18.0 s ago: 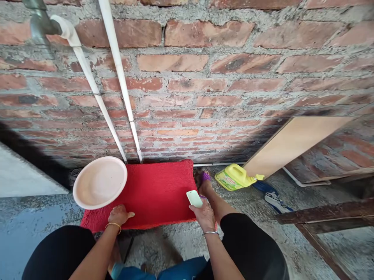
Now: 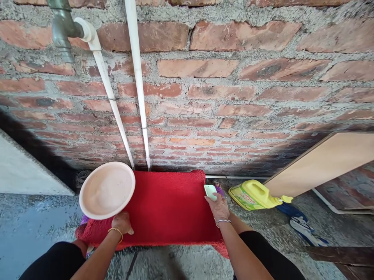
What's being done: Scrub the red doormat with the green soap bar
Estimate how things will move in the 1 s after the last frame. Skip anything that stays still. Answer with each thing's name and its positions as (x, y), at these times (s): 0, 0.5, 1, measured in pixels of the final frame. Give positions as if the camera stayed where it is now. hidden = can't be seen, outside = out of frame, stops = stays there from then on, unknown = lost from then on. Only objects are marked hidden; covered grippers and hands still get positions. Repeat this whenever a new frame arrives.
pale green soap bar: (210, 192) (187, 188) (164, 184)

